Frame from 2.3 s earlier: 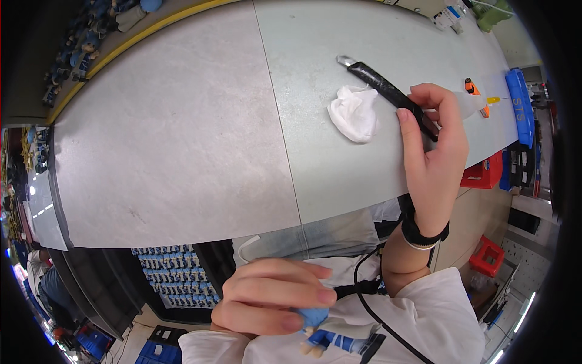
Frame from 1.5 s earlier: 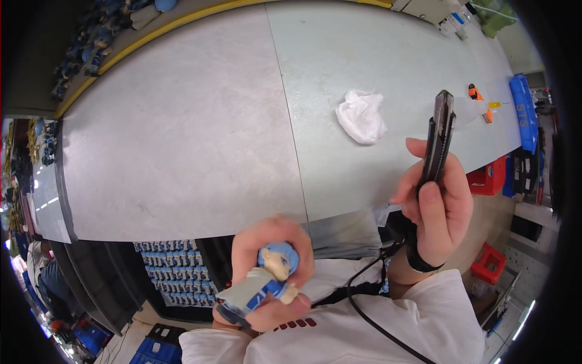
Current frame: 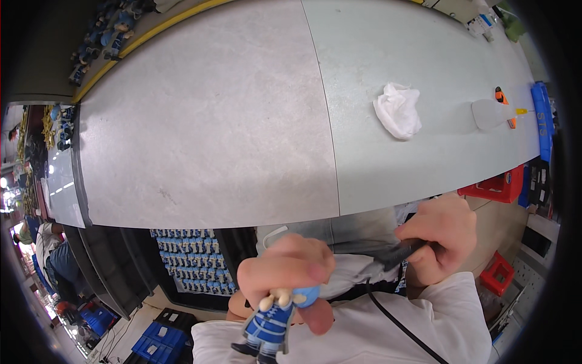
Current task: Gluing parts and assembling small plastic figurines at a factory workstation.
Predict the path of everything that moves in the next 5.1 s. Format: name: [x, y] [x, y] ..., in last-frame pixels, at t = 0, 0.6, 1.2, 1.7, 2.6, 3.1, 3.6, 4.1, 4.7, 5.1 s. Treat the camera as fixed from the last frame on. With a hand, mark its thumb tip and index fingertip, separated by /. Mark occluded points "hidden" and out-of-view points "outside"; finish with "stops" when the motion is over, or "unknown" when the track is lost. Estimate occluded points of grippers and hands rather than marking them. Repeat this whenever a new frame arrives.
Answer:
blue-haired plastic figurine: [275, 319] [283, 329] [286, 331] [287, 328] [285, 330] [282, 332] [282, 329] stops
black utility knife: [400, 254] [386, 274] [377, 276] [378, 274] [378, 274] [376, 280] [377, 277] stops
left hand: [328, 341]/[324, 273] [344, 323]/[311, 293] [345, 316]/[315, 296] [335, 327]/[314, 300] [347, 323]/[314, 302] [341, 334]/[310, 309] [343, 335]/[320, 304] [333, 340]/[321, 298] [329, 343]/[324, 300] [330, 344]/[320, 299]
right hand: [395, 250]/[402, 233] [378, 283]/[390, 242] [378, 286]/[383, 243] [376, 282]/[383, 244] [377, 283]/[383, 244] [375, 288]/[382, 249] [376, 287]/[381, 246] stops

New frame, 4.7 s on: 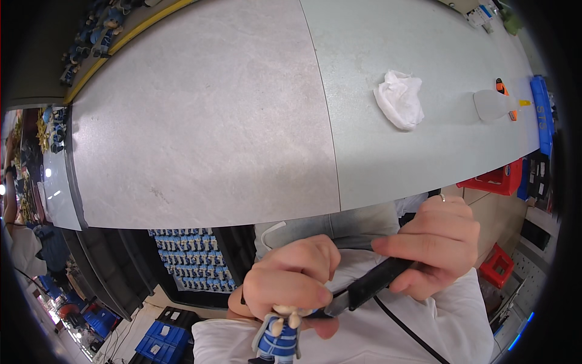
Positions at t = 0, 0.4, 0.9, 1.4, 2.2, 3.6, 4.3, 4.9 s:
blue-haired plastic figurine: [281, 331] [279, 330] [280, 331] [276, 327] [248, 311] [185, 285] [183, 283] hidden
black utility knife: [382, 275] [384, 274] [381, 275] [386, 274] [412, 234] [430, 76] stops
left hand: [333, 345]/[328, 302] [334, 347]/[323, 300] [338, 341]/[328, 301] [330, 348]/[321, 293] [329, 310]/[288, 270] [189, 275]/[188, 276] [185, 282]/[182, 287] [168, 274]/[164, 276]
right hand: [378, 282]/[389, 242] [380, 281]/[391, 241] [378, 283]/[387, 244] [379, 280]/[392, 237] [413, 239]/[407, 213] [459, 96]/[464, 72] [480, 96]/[479, 80] [479, 100]/[481, 82]

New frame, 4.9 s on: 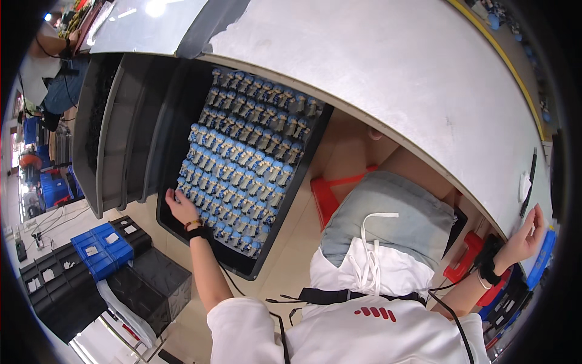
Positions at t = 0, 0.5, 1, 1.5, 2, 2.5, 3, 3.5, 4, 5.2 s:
left hand: [179, 190]/[171, 188] [262, 144]/[266, 152] [319, 52]/[317, 63] [368, 19]/[360, 27] [369, 7]/[359, 13] outside outside outside/[288, 1] [246, 21]/[249, 22] [195, 25]/[215, 24]
right hand: [533, 213]/[538, 206] [526, 227]/[531, 223] [516, 247]/[525, 248] unknown

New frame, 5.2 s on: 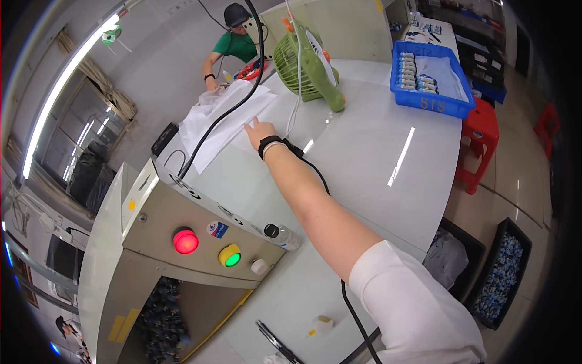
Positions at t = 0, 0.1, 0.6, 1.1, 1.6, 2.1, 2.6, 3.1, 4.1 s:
large white liner sheet: [216, 113] [216, 113] [216, 113] [216, 113] [216, 113] [216, 113] [216, 113] [216, 113] [244, 119]
flat stack of white sheets: [235, 127] [235, 127] [233, 127] [243, 133] [243, 135] [245, 140] [249, 155] stops
right hand: [254, 132]/[248, 124] [253, 132]/[248, 124] [251, 133]/[244, 126] [253, 142]/[251, 142] [259, 145]/[256, 145] [256, 147]/[259, 147] [238, 141]/[234, 135] [238, 144]/[227, 121] [227, 133]/[229, 130]

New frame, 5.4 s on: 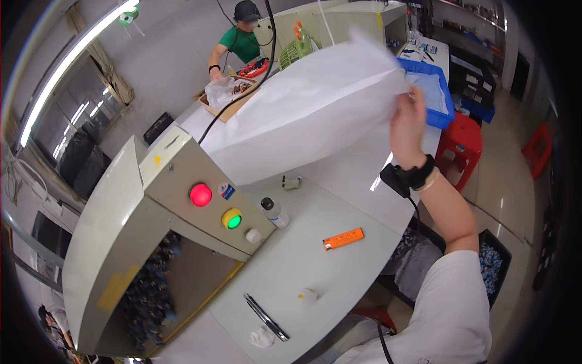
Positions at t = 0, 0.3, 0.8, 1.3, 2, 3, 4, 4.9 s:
large white liner sheet: [305, 114] [349, 117] [383, 175] [413, 199] [430, 279] outside outside outside
small white liner sheet: hidden [492, 70] [498, 196] [533, 241] outside [443, 266] [343, 325] [343, 325]
left hand: outside outside outside outside [392, 336]/[386, 313] outside outside outside
right hand: [398, 96]/[397, 88] [475, 111]/[472, 102] [483, 198]/[475, 189] [518, 204]/[518, 206] [433, 353]/[406, 329] [451, 272]/[447, 272] outside outside

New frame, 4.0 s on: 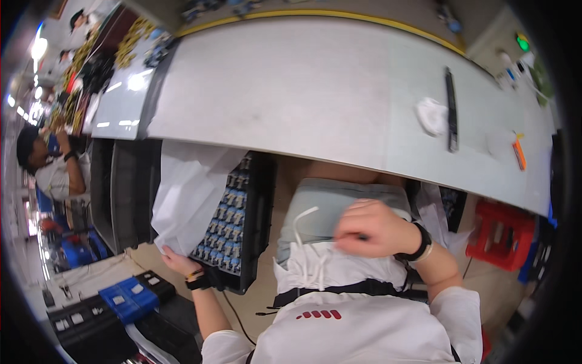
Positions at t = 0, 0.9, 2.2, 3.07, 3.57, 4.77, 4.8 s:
large white liner sheet: [193, 196] [217, 191] [203, 210] [223, 211] [215, 216] [232, 224] [235, 224]
left hand: [164, 248]/[168, 243] [200, 203]/[198, 202] [207, 277]/[205, 282] [209, 252]/[202, 264] [190, 272]/[188, 268] [227, 159]/[222, 149] [226, 161]/[222, 152]
right hand: [342, 241]/[346, 234] [231, 215]/[229, 211] [244, 153]/[244, 147] [250, 145]/[250, 138] [238, 172]/[218, 157] [273, 196]/[272, 183] [282, 199]/[281, 186]

